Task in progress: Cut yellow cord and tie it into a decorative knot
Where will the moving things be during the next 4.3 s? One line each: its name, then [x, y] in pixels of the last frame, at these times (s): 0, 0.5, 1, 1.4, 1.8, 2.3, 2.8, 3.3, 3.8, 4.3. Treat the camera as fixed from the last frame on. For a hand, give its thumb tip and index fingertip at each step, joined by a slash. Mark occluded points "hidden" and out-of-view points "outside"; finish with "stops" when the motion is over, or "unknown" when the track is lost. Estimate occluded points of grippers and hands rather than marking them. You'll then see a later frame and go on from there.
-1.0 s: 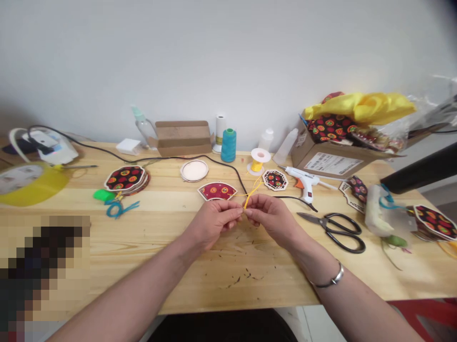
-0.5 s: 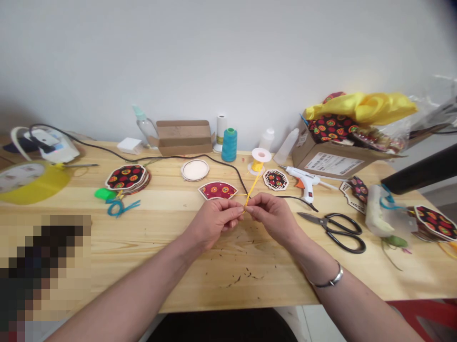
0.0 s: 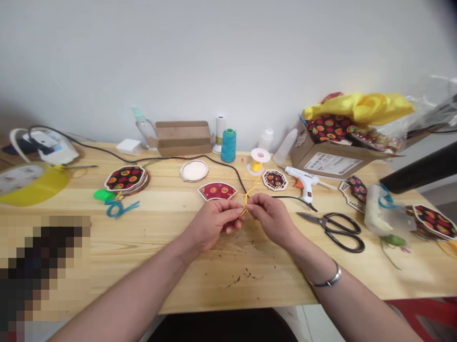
left hand: [247, 209]/[245, 214] [249, 215]/[247, 218] [242, 219]/[250, 221] [243, 222]/[251, 220] [245, 213]/[243, 213] [244, 209]/[246, 210] [245, 210]/[246, 208] [246, 212]/[246, 210] stops

